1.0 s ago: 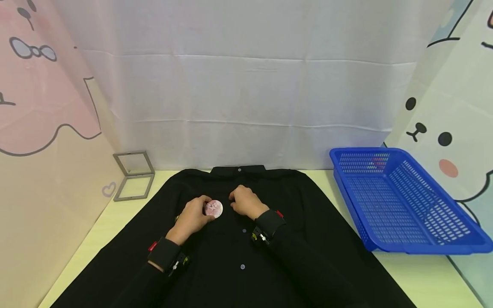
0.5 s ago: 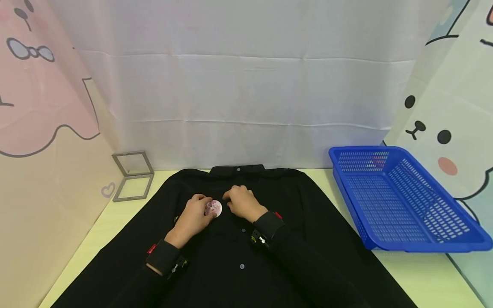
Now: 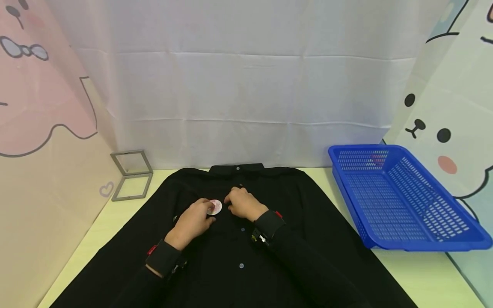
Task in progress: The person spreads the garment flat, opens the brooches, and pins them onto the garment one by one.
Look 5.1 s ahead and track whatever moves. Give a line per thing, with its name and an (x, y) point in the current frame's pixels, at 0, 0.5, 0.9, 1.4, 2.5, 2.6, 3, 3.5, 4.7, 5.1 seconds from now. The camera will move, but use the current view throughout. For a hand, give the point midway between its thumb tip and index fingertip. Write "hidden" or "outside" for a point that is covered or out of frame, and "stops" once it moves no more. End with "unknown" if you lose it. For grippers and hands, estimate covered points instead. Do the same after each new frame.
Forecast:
left hand: (214, 215) (210, 206) (211, 210) (209, 202) (215, 214) (218, 215) (219, 217) (216, 219) (223, 178) (212, 191)
right hand: (226, 205) (222, 206) (219, 208) (218, 201) (238, 184) (239, 185) (243, 185) (264, 161) (269, 158) (273, 171)

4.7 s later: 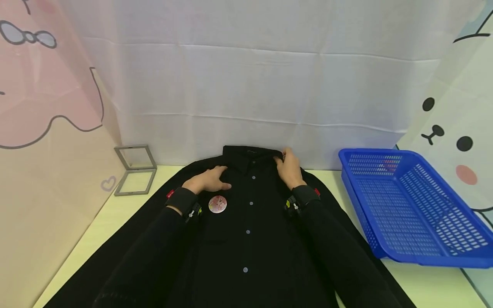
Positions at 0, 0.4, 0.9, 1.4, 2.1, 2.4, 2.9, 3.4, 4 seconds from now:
left hand: (228, 177) (217, 190) (211, 204) (207, 199) (177, 218) (186, 214) (215, 244) (220, 262) (222, 257)
right hand: (276, 159) (279, 172) (283, 188) (263, 162) (258, 165) (255, 167) (277, 216) (288, 251) (285, 256)

